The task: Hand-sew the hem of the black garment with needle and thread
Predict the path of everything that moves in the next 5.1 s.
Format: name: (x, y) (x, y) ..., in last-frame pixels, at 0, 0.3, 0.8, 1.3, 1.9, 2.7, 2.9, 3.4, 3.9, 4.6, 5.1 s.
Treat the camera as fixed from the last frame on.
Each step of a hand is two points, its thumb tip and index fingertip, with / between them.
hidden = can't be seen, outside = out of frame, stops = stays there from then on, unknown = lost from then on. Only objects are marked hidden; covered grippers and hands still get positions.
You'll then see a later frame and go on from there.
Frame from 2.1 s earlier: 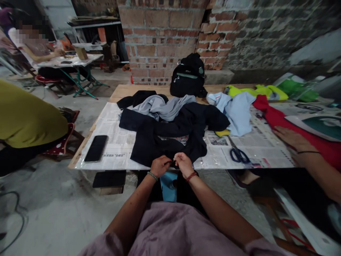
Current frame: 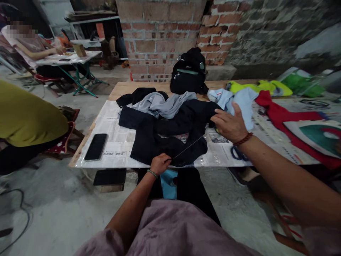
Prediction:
sewing needle with thread: (211, 123) (203, 127) (183, 160) (187, 160) (191, 150) (179, 163) (178, 165) (176, 164) (173, 161) stops
left hand: (171, 160)/(172, 160) (171, 160)/(172, 160) (172, 163)/(173, 159) (160, 161)/(161, 160) (172, 164)/(175, 164) (172, 167)/(174, 166) (172, 166)/(175, 166) (172, 165)/(175, 165) (170, 163)/(173, 165) stops
right hand: (217, 121)/(209, 121) (206, 129)/(200, 125) (183, 162)/(182, 163) (188, 160)/(187, 161) (195, 155)/(189, 150) (181, 164)/(179, 166) (182, 164)/(179, 166) (180, 163)/(177, 167) (177, 163)/(177, 168) (174, 157)/(172, 155) (173, 156)/(174, 159)

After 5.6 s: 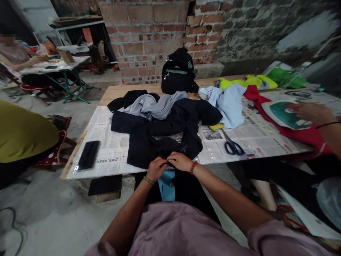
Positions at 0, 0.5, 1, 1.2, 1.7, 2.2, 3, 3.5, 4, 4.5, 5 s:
sewing needle with thread: (168, 161) (172, 168) (169, 165) (169, 164) (168, 162) (165, 159) (170, 141) (167, 145) (157, 154) (179, 141) (195, 132)
right hand: (170, 159)/(167, 161) (174, 171)/(172, 169) (170, 165)/(169, 165) (171, 167)/(168, 164) (170, 164)/(168, 164) (168, 159)/(165, 161) (171, 146)/(171, 142) (166, 149)/(167, 147) (161, 154)/(159, 156) (184, 144)/(178, 147) (198, 130)/(193, 130)

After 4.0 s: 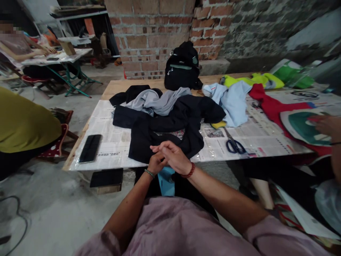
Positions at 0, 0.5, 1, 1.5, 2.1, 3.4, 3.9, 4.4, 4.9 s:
sewing needle with thread: (159, 149) (181, 137) (197, 128) (195, 129) (181, 145) (166, 166) (165, 164) (165, 163) (164, 161)
right hand: (163, 148)/(160, 150) (185, 140)/(179, 143) (201, 126)/(195, 126) (196, 131)/(191, 130) (181, 148)/(178, 147) (169, 168)/(164, 167) (168, 167)/(164, 167) (167, 165)/(164, 167) (164, 161)/(163, 165)

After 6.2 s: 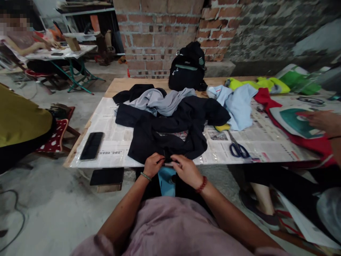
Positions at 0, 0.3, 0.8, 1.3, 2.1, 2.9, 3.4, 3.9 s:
sewing needle with thread: (169, 163) (170, 143) (165, 156) (166, 156) (163, 152) (199, 128) (208, 123) (194, 136)
right hand: (174, 162)/(170, 157) (172, 144)/(169, 140) (165, 155)/(164, 156) (166, 154)/(166, 155) (167, 151)/(165, 151) (202, 126)/(196, 124) (213, 121)/(207, 118) (196, 137)/(191, 135)

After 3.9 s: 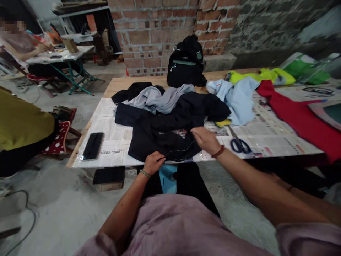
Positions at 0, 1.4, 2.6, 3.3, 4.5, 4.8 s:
sewing needle with thread: (192, 133) (180, 145) (175, 160) stops
left hand: (165, 158)/(166, 158) (171, 159)/(173, 158) (170, 163)/(172, 164) stops
right hand: (194, 134)/(189, 132) (182, 146)/(177, 146) (178, 161)/(176, 163) (177, 157)/(173, 158) stops

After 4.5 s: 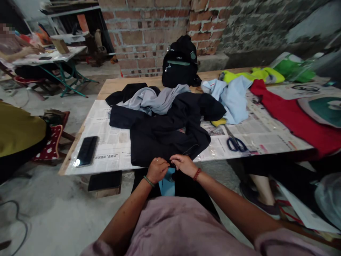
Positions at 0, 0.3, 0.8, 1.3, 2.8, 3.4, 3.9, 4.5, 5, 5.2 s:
sewing needle with thread: (170, 161) (170, 161) (169, 160) (169, 161) (171, 163) (165, 158) (167, 158) (171, 152) (154, 161) (166, 152)
left hand: (167, 166)/(170, 166) (167, 166)/(170, 166) (167, 165)/(170, 165) (166, 163)/(169, 163) (168, 162)/(169, 164) (164, 159)/(166, 160) (164, 159)/(166, 162) (165, 162)/(167, 163) unknown
right hand: (172, 160)/(169, 160) (172, 159)/(170, 161) (170, 158)/(171, 162) (170, 161)/(170, 165) (173, 165)/(170, 165) (167, 159)/(164, 158) (169, 156)/(167, 156) (174, 147)/(174, 145) (159, 163)/(154, 165) (171, 158)/(164, 159)

